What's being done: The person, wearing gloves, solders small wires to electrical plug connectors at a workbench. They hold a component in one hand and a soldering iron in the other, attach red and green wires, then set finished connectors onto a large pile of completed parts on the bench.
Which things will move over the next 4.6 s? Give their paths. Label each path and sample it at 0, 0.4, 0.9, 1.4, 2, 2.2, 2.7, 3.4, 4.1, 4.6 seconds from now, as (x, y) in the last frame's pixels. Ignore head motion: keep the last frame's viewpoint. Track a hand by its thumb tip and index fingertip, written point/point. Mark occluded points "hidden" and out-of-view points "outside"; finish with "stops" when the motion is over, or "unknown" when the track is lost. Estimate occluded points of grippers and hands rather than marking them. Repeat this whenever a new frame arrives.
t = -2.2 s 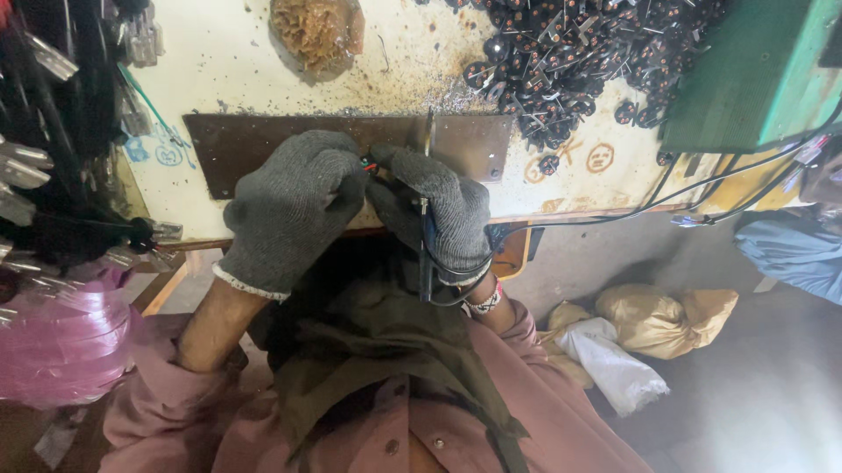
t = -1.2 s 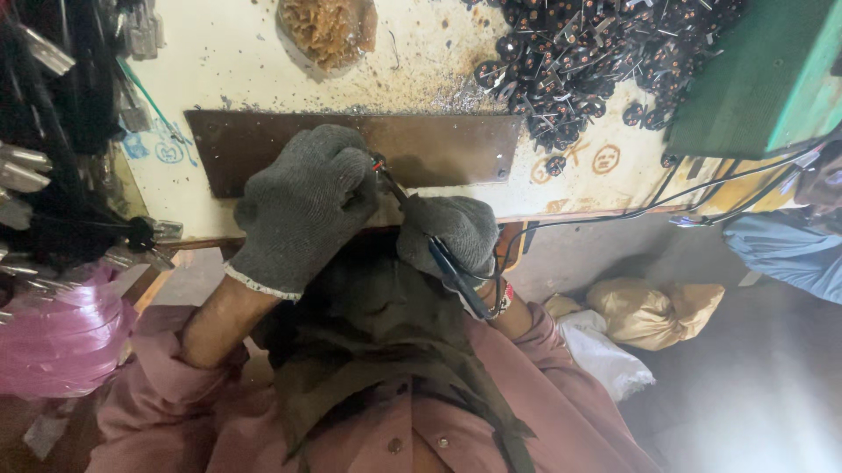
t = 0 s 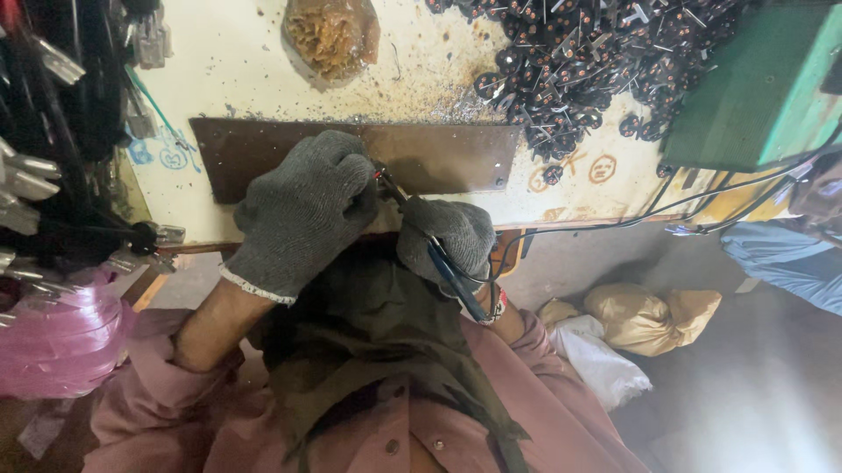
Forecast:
blue-handled soldering iron: (433, 243) (430, 236) (519, 156) (439, 210) (436, 231) (429, 224) (506, 203) (484, 213) (495, 245) (458, 229)
black cable with attached round connector: (376, 173) (375, 171) (344, 165) (345, 164) (386, 175) (387, 173) outside hidden hidden hidden
round black connector with metal tab: hidden hidden hidden (429, 152) (417, 139) stops
black cable with red and green wires: hidden hidden hidden hidden hidden hidden hidden hidden (348, 208) (368, 222)
left hand: (369, 188)/(362, 177) (368, 179)/(360, 181) (334, 180)/(326, 182) (327, 166)/(327, 172) (375, 184)/(368, 186) (364, 189)/(359, 178) (476, 68)/(438, 23) (224, 212)/(210, 136) (344, 229)/(351, 209) (353, 245)/(358, 217)
right hand: (400, 224)/(415, 212) (402, 221)/(416, 203) (477, 128)/(497, 97) (423, 196)/(410, 160) (417, 214)/(409, 189) (415, 210)/(412, 186) (489, 179)/(482, 160) (461, 176)/(451, 171) (457, 212)/(436, 209) (392, 213)/(415, 189)

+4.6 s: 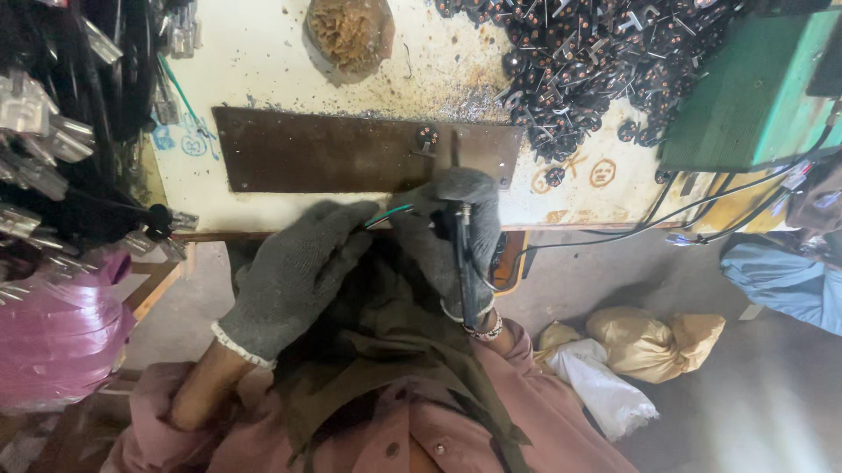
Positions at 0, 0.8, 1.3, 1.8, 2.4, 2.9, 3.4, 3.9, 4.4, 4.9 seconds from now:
blue-handled soldering iron: (463, 230) (460, 241) (472, 223) (467, 199) (457, 243) (443, 243) (445, 235) (443, 237) (448, 223) (448, 243)
round black connector with metal tab: (426, 137) (426, 137) (426, 137) (416, 154) (390, 166) stops
black cable with red and green wires: (376, 219) (385, 234) (393, 216) (308, 136) (367, 193) (370, 195) (372, 194) (373, 195) (372, 190) (371, 188)
left hand: (361, 241)/(366, 213) (370, 237)/(372, 234) (385, 223)/(380, 214) (352, 116)/(335, 120) (374, 188)/(372, 179) (385, 187)/(375, 180) (387, 180)/(377, 180) (386, 187)/(383, 175) (386, 180)/(376, 178) (386, 180)/(370, 185)
right hand: (399, 214)/(422, 190) (402, 243)/(435, 203) (407, 213)/(429, 190) (418, 172)/(442, 144) (435, 230)/(438, 213) (415, 225)/(424, 212) (420, 227)/(426, 206) (416, 220)/(425, 207) (428, 213)/(435, 203) (424, 236)/(427, 205)

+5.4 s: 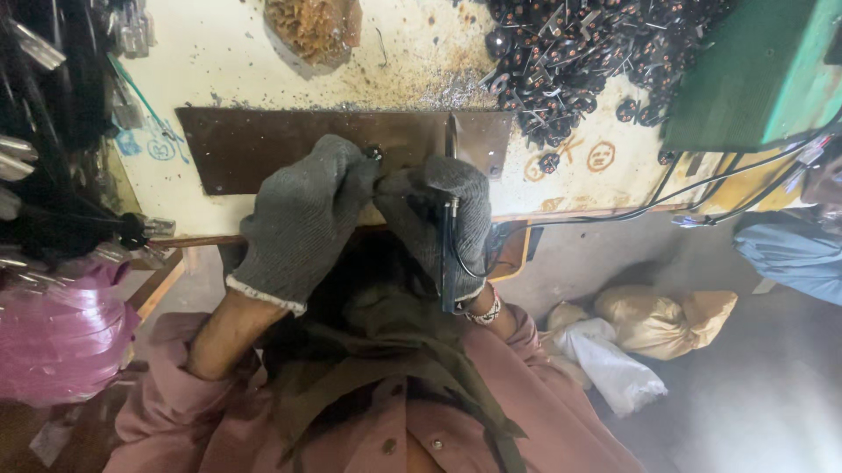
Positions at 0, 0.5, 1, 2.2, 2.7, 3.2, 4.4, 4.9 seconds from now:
blue-handled soldering iron: (450, 217) (453, 221) (462, 214) (469, 206) (463, 208) (424, 216) (435, 240) (430, 243)
round black connector with metal tab: (374, 155) (372, 183) (371, 174) (375, 159) outside (369, 172) stops
black cable with red and green wires: (358, 179) (362, 200) (367, 195) (371, 187) (232, 66) (361, 197) (355, 187) (357, 187)
left hand: (373, 181)/(352, 180) (356, 213)/(360, 199) (358, 212)/(361, 205) (365, 204)/(364, 195) (285, 41)/(277, 42) (343, 211)/(339, 197) (354, 179)/(344, 183) (363, 195)/(353, 188)
right hand: (387, 201)/(396, 187) (386, 210)/(391, 183) (394, 219)/(412, 193) (428, 188)/(436, 168) (402, 183)/(404, 163) (382, 197)/(392, 171) (407, 230)/(409, 210) (400, 239)/(411, 218)

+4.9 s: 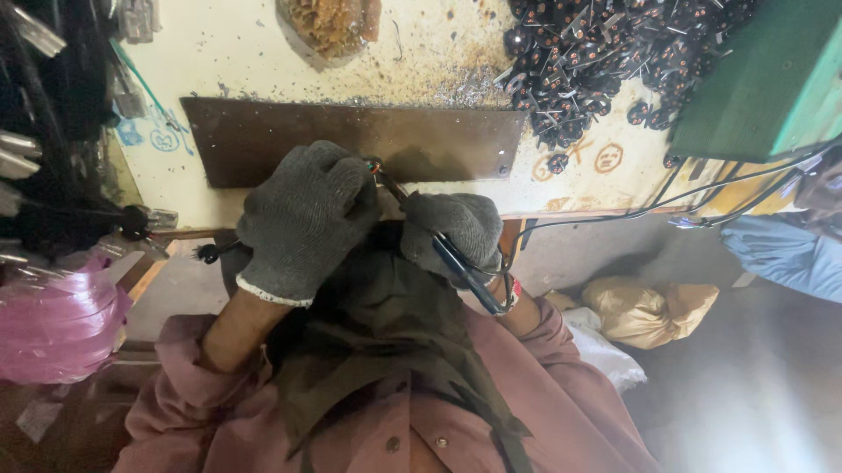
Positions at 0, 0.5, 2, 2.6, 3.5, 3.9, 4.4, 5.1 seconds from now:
blue-handled soldering iron: (435, 239) (437, 228) (484, 215) (514, 189) (448, 202) (481, 210) (423, 216) (491, 198)
round black connector with metal tab: (372, 166) (375, 163) (376, 167) (335, 160) (334, 157) (378, 161) (381, 173) hidden
black cable with red and green wires: (364, 181) (366, 179) (365, 182) (323, 172) (323, 169) (366, 177) (371, 184) hidden
left hand: (370, 190)/(361, 182) (369, 177)/(362, 176) (368, 181)/(361, 175) (322, 169)/(321, 178) (323, 167)/(320, 176) (358, 166)/(354, 176) (362, 190)/(353, 175) (388, 189)/(375, 154)
right hand: (405, 234)/(417, 214) (408, 216)/(414, 198) (452, 216)/(456, 194) (484, 143)/(492, 130) (435, 175)/(429, 143) (436, 193)/(436, 170) (406, 202)/(404, 179) (491, 164)/(487, 151)

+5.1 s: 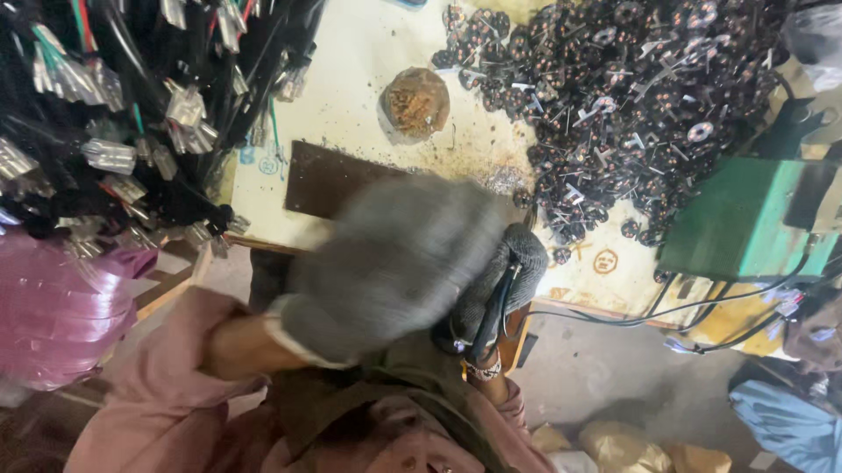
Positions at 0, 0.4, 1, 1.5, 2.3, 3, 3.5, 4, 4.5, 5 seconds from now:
blue-handled soldering iron: (504, 279) (495, 274) (464, 292) (468, 279) (445, 296) (459, 288) (467, 285) (481, 273) (460, 262) (462, 308)
round black connector with brass tab: (458, 209) (458, 209) (458, 209) (458, 209) (458, 209) (458, 209) (458, 209) (458, 212) (424, 226) (417, 223)
black cable with red and green wires: hidden hidden (410, 256) (399, 261) (383, 255) (393, 274) (400, 272) (364, 154) (391, 222) (401, 234)
right hand: (508, 249)/(505, 240) (475, 238)/(458, 246) (434, 285)/(445, 263) (412, 270)/(419, 254) (404, 287)/(422, 261) (426, 268)/(441, 245) (415, 275)/(442, 248) (449, 235)/(491, 228) (428, 244)/(448, 226) (441, 294)/(450, 275)

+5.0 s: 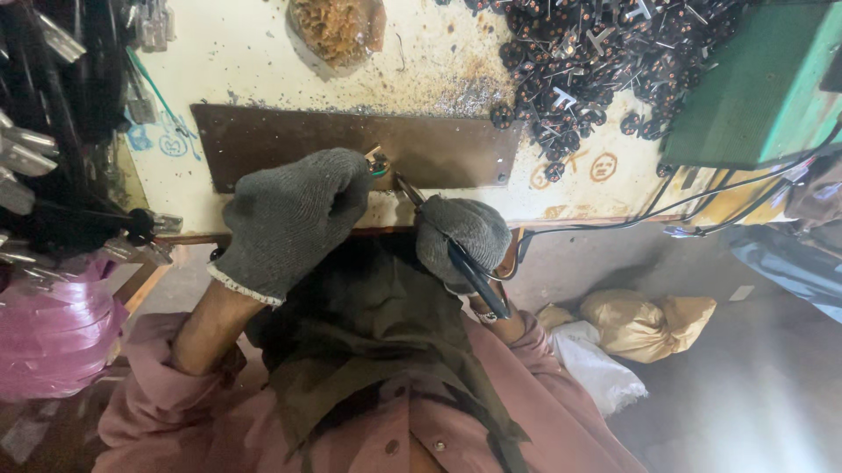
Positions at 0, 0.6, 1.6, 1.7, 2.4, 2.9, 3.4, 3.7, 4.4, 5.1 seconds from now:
blue-handled soldering iron: (450, 242) (436, 241) (432, 241) (430, 243) (438, 235) (436, 231) (484, 235) (539, 142) (467, 191) (415, 226)
round black connector with brass tab: (378, 164) (378, 164) (378, 163) (377, 163) (378, 164) (377, 162) (377, 163) (377, 163) (354, 159) (355, 159)
black cable with red and green wires: (362, 180) (364, 181) (364, 182) (364, 182) (364, 182) (364, 180) (354, 191) (352, 191) (338, 180) (335, 181)
left hand: (361, 186)/(355, 175) (374, 180)/(363, 175) (368, 189)/(367, 174) (368, 188)/(367, 174) (370, 190)/(368, 175) (368, 185)/(365, 172) (367, 180)/(366, 175) (369, 174)/(367, 175) (344, 170)/(340, 167) (347, 169)/(341, 168)
right hand: (424, 231)/(431, 209) (405, 225)/(417, 211) (406, 229)/(414, 211) (401, 230)/(410, 214) (407, 227)/(419, 211) (413, 223)/(415, 198) (447, 208)/(448, 205) (509, 93)/(539, 76) (424, 165)/(462, 138) (417, 201)/(418, 175)

